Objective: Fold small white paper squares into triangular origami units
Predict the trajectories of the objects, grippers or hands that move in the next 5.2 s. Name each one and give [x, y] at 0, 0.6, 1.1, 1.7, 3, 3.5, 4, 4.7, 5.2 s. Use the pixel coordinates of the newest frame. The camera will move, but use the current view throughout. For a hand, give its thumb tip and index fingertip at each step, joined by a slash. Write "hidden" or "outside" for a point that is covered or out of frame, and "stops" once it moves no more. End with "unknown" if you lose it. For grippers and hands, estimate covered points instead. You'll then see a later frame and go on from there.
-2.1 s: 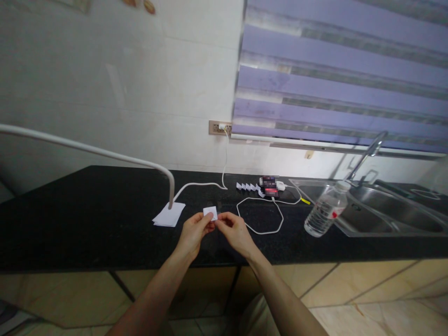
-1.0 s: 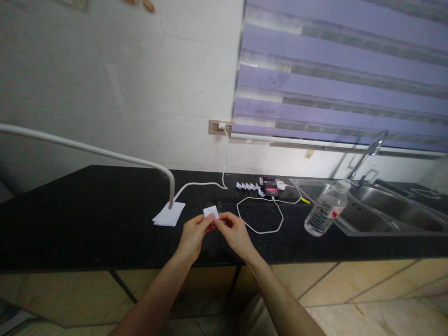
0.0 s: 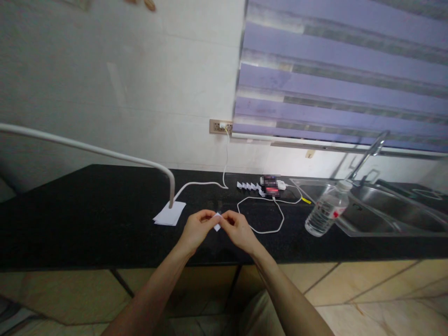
small folded white paper: [218, 223] [214, 224] [219, 222] [217, 224] [212, 214] [214, 221] [212, 221] [220, 217] [218, 216]
left hand: [220, 217]/[219, 217] [217, 214]/[217, 217] [215, 221]/[215, 227] [216, 224]/[216, 230] [216, 217]/[215, 226] [219, 220]/[219, 218] [216, 216]/[216, 217] [216, 216]/[217, 222] [212, 217]/[214, 222]
right hand: [219, 218]/[220, 225] [217, 219]/[219, 227] [221, 218]/[222, 226] [220, 221]/[223, 228] [218, 215]/[219, 224] [221, 219]/[222, 226] [221, 215]/[218, 222] [227, 214]/[225, 221] [226, 214]/[224, 220]

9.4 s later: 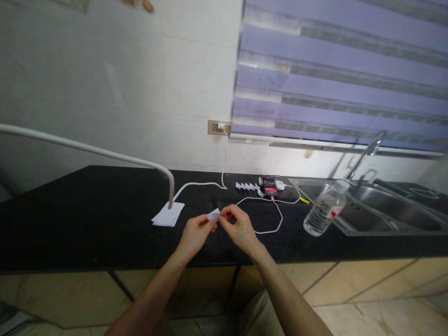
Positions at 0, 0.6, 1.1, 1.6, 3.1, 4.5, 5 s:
small folded white paper: [214, 215] [214, 215] [214, 215] [216, 218] [216, 230] stops
left hand: [217, 219]/[218, 224] [219, 218]/[219, 227] [218, 220]/[220, 225] [221, 218]/[222, 225] [212, 229]/[212, 232] [212, 232]/[213, 237] [215, 236]/[216, 235]
right hand: [222, 218]/[221, 218] [223, 217]/[220, 217] [222, 218]/[217, 217] [222, 216]/[219, 216] [219, 227]/[219, 229] [222, 233]/[221, 235] [221, 234]/[220, 235]

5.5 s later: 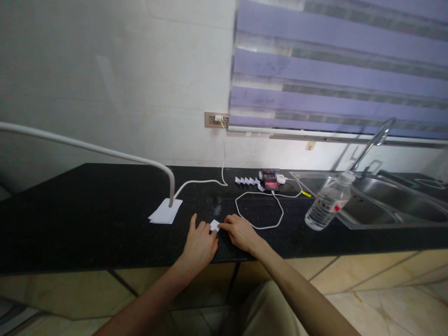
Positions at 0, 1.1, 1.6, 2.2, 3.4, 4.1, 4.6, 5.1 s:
small folded white paper: [215, 226] [216, 226] [215, 226] [216, 226] [218, 248] [217, 240] [216, 218] [216, 217]
left hand: [218, 239]/[216, 234] [214, 237]/[216, 229] [210, 237]/[210, 230] [212, 235]/[214, 227] [216, 257]/[215, 261] [212, 240]/[215, 242] [220, 222]/[219, 228] [218, 218]/[220, 223]
right hand: [228, 229]/[219, 227] [224, 230]/[218, 230] [226, 230]/[219, 230] [228, 230]/[220, 229] [230, 243]/[220, 250] [226, 229]/[218, 229] [219, 219]/[217, 216] [224, 217]/[220, 216]

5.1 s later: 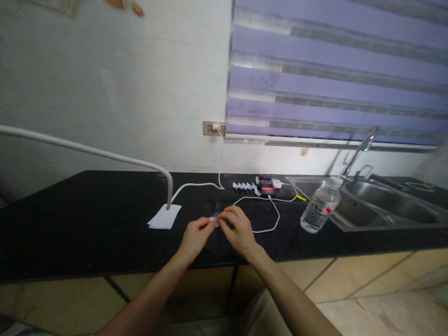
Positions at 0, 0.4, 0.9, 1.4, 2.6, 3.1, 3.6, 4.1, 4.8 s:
small folded white paper: [214, 220] [215, 217] [216, 216] [216, 215] [217, 219] [218, 219] [218, 218] [218, 217] [210, 209]
left hand: [216, 222]/[218, 226] [216, 220]/[219, 215] [213, 219]/[219, 213] [214, 219]/[219, 219] [214, 223]/[218, 218] [214, 222]/[217, 218] [215, 221]/[218, 218] [214, 219]/[218, 218] [206, 208]/[209, 209]
right hand: [222, 220]/[218, 220] [222, 225]/[214, 220] [224, 225]/[215, 218] [225, 226]/[214, 218] [221, 220]/[218, 219] [222, 220]/[220, 222] [222, 219]/[219, 220] [221, 218]/[219, 220] [210, 208]/[208, 210]

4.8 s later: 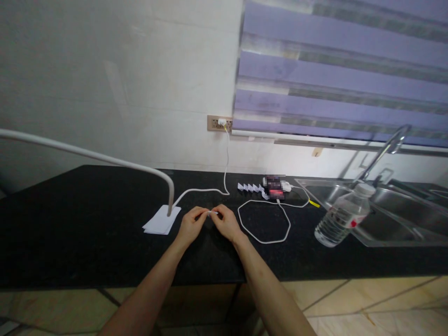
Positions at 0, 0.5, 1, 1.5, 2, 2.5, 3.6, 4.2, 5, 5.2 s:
small folded white paper: [212, 213] [206, 218] [207, 215] [205, 212] [208, 210] [210, 211] [209, 216] [211, 219] [211, 225] [211, 228]
left hand: [208, 213]/[212, 214] [204, 214]/[207, 214] [204, 212]/[205, 212] [205, 213]/[206, 211] [207, 211]/[207, 211] [210, 214]/[209, 219] [208, 214]/[209, 214] [207, 217]/[208, 219] [208, 233]/[211, 232] [206, 235]/[210, 233]
right hand: [213, 212]/[211, 214] [208, 214]/[207, 220] [209, 212]/[209, 215] [211, 210]/[210, 214] [215, 208]/[212, 215] [212, 212]/[210, 215] [213, 214]/[210, 218] [216, 216]/[216, 220] [215, 230]/[212, 231] [217, 230]/[214, 231]

